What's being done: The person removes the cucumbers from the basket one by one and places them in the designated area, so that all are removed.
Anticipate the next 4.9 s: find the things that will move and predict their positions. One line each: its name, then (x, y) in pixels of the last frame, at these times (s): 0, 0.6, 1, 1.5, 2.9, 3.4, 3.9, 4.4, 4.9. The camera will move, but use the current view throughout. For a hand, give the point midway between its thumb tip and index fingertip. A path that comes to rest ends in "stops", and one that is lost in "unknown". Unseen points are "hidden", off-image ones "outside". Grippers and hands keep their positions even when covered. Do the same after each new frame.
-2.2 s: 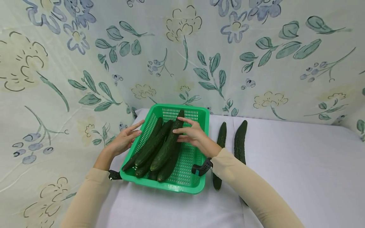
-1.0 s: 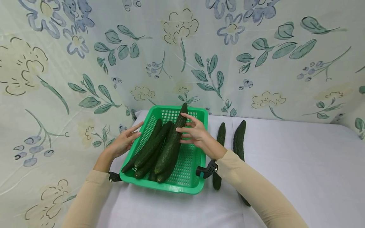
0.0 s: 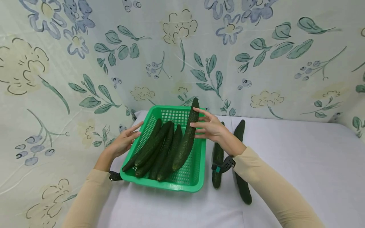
dark green cucumber: (189, 135) (203, 138) (215, 141) (227, 144) (250, 150) (254, 154) (256, 156) stops
right hand: (196, 116) (208, 118) (218, 121) (229, 124) (251, 132) (255, 136) (256, 140) stops

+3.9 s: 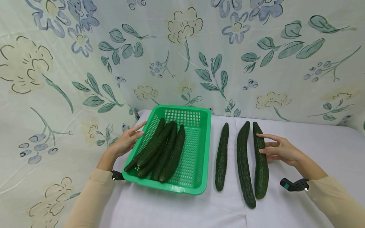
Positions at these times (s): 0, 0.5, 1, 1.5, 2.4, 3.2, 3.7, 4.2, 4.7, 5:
right hand: (261, 142) (261, 143) (260, 144) (262, 145) (267, 140) (256, 123) (239, 112) (221, 106) (203, 108) (196, 112)

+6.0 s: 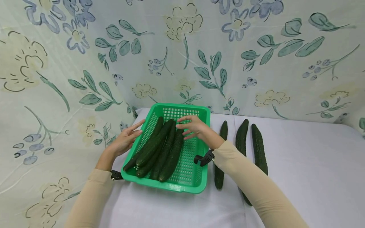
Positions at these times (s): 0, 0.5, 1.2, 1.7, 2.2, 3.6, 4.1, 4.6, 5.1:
dark green cucumber: (175, 153) (175, 153) (175, 153) (174, 153) (174, 154) (174, 152) (177, 149) (181, 147) (188, 147)
right hand: (180, 123) (179, 129) (178, 134) (177, 137) (177, 138) (178, 133) (181, 128) (184, 125) (191, 122)

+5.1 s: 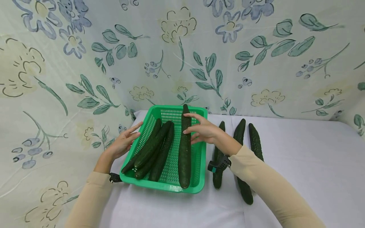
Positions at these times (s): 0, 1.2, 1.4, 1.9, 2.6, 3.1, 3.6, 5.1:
dark green cucumber: (185, 147) (212, 147) (217, 146) (232, 147) (248, 147) (258, 148) (269, 152) (276, 161)
right hand: (187, 122) (214, 121) (221, 121) (235, 122) (250, 123) (259, 124) (272, 127) (277, 138)

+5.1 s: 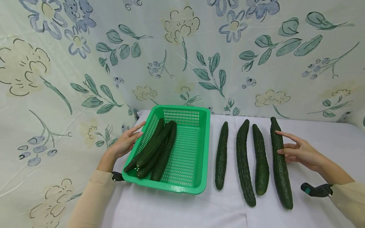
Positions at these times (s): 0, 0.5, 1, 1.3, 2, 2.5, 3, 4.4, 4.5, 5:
dark green cucumber: (280, 163) (281, 162) (280, 161) (278, 161) (276, 161) stops
right hand: (282, 140) (283, 139) (280, 139) (278, 141) (274, 142) (274, 143) (277, 141) (251, 113) (247, 111) (222, 106)

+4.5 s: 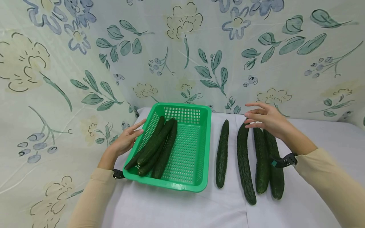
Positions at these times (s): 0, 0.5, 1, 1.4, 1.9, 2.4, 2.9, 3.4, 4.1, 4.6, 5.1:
right hand: (249, 109) (224, 105) (204, 107) (188, 111) (175, 118) (168, 123) (164, 126) (163, 128) (163, 129) (164, 126) (163, 121)

